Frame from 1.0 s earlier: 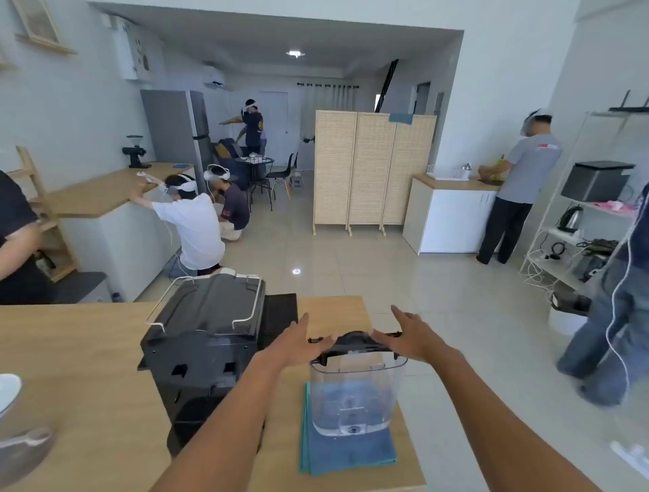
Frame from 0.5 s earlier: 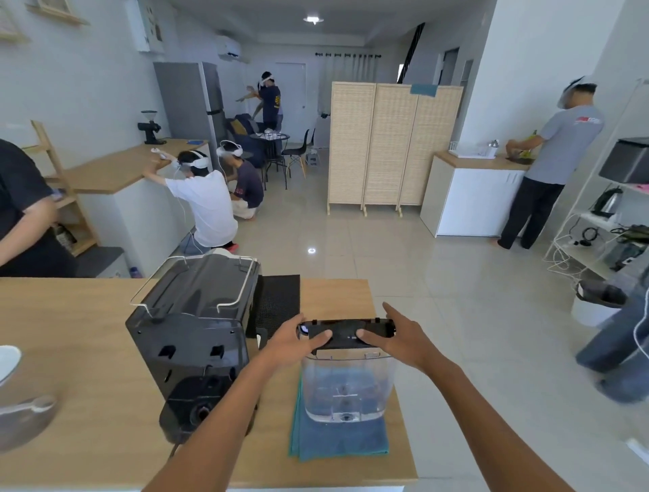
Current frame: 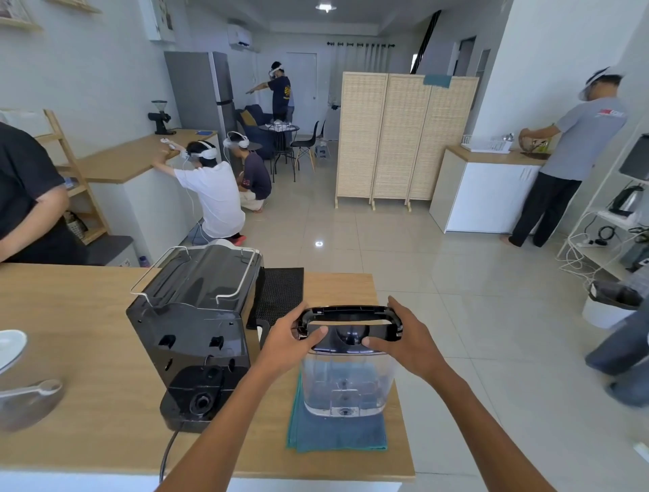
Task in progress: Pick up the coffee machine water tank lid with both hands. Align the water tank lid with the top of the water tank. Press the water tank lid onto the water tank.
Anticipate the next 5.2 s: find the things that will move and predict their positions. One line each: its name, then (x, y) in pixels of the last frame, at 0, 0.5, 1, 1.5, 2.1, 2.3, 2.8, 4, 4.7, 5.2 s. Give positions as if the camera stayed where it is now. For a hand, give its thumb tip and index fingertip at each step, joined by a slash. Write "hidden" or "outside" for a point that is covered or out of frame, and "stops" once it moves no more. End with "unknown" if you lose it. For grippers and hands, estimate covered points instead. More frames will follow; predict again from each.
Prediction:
black water tank lid: (349, 328) (350, 325) (350, 324) (352, 325) (351, 324) (351, 329) (350, 336) (296, 338) (165, 336) (164, 326)
clear plastic water tank: (347, 379) (347, 379) (347, 379) (347, 379) (347, 379) (347, 379) (347, 379) (302, 395) (185, 390) (181, 380)
left hand: (324, 328)/(306, 299) (323, 326)/(310, 296) (322, 323)/(311, 295) (316, 316)/(307, 297) (324, 306)/(320, 291) (324, 319)/(322, 295) (336, 336)/(324, 304) unknown
right hand: (365, 339)/(382, 296) (364, 338)/(388, 292) (366, 338)/(385, 293) (369, 334)/(390, 288) (381, 312)/(386, 292) (382, 324)/(387, 297) (376, 342)/(386, 311) (316, 359)/(349, 307) (177, 360)/(228, 310) (168, 344)/(218, 306)

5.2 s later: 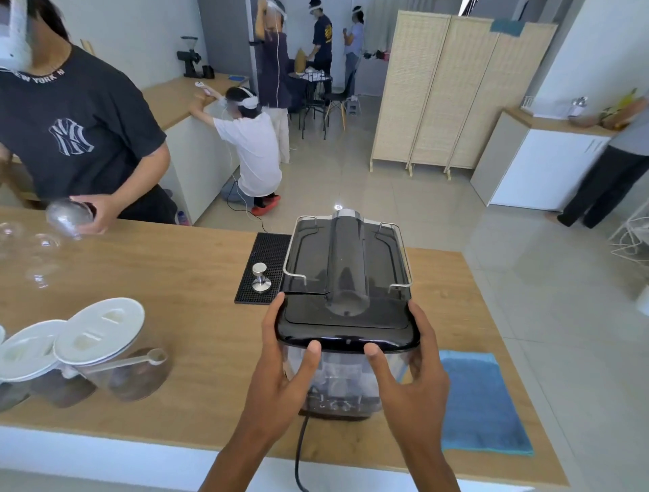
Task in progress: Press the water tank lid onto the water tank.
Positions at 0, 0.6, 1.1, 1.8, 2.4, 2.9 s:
left hand: (315, 343)/(284, 294) (322, 339)/(285, 289) (319, 339)/(283, 291) (315, 328)/(284, 282) (313, 338)/(282, 294) (305, 348)/(271, 303)

